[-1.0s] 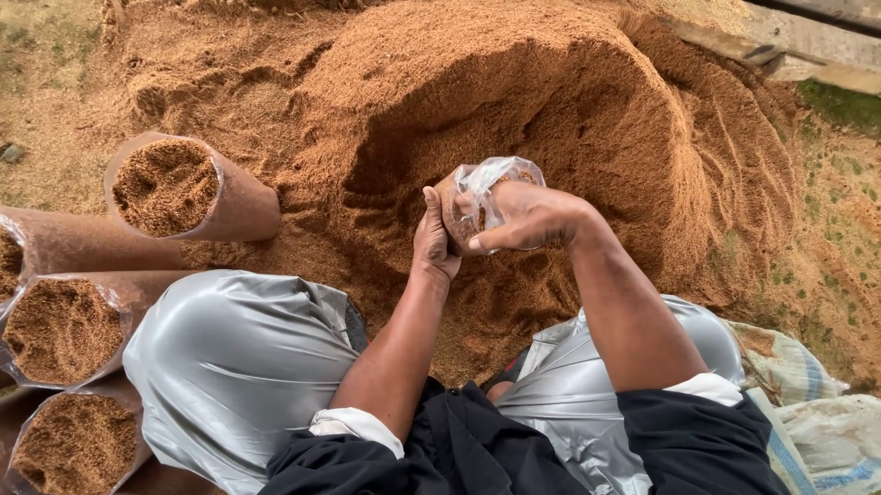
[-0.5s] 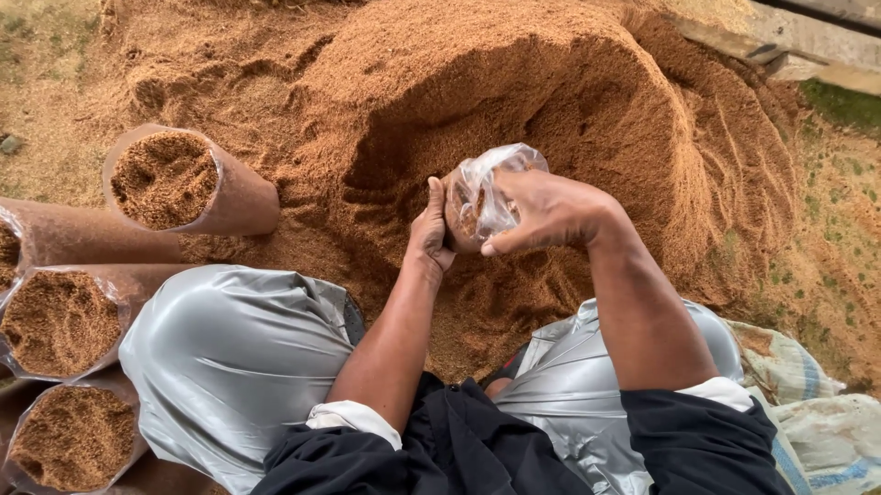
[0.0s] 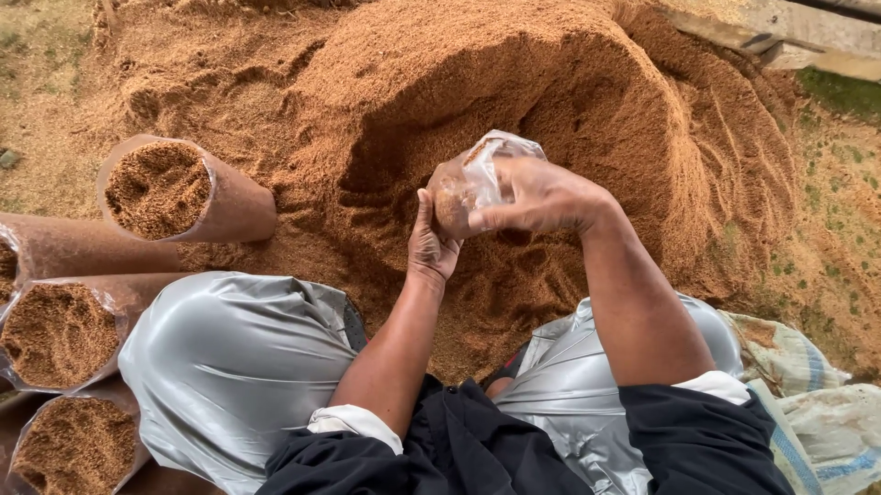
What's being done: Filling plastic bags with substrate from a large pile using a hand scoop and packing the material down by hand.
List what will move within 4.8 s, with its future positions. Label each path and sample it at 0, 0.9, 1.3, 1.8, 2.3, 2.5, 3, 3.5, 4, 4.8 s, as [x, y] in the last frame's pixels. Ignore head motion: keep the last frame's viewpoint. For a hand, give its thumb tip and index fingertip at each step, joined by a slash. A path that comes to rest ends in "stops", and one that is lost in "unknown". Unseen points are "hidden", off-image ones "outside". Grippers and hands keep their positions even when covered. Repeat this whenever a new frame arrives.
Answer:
left hand: [420, 186]/[443, 193] [416, 185]/[445, 196] [407, 192]/[446, 186] [408, 190]/[456, 184] [405, 190]/[463, 180] [418, 190]/[465, 192] [405, 190]/[458, 188] [425, 190]/[462, 190] [430, 184]/[468, 192] [417, 190]/[456, 185]
right hand: [466, 213]/[478, 197] [490, 226]/[492, 204] [475, 234]/[471, 223] [479, 218]/[482, 212] [474, 242]/[480, 229] [486, 249]/[494, 244] [484, 199]/[483, 204] [477, 252]/[481, 243] [476, 259]/[491, 236] [481, 254]/[452, 202]

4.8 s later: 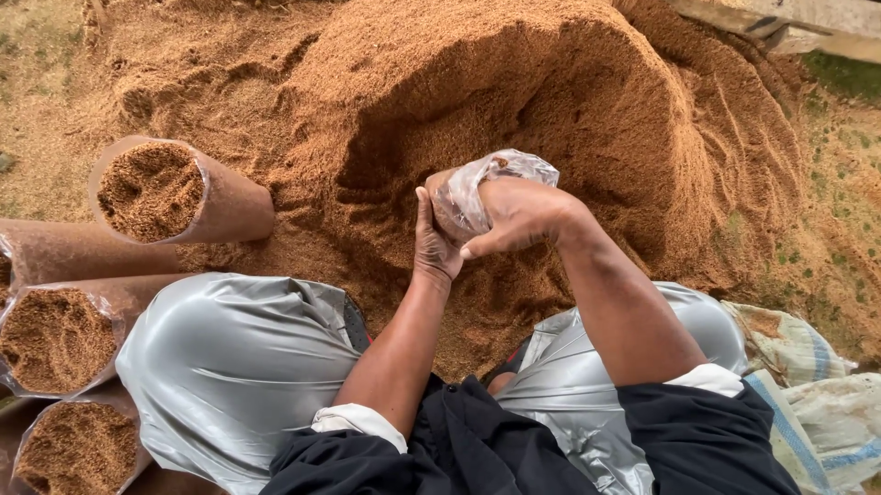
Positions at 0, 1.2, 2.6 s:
clear plastic bag partly filled with substrate: [476, 193] [475, 199] [454, 195]
left hand: [415, 185]/[454, 179] [428, 181]/[474, 187] [395, 187]/[439, 184]
right hand: [480, 248]/[451, 196] [468, 266]/[491, 251] [466, 194]/[479, 182]

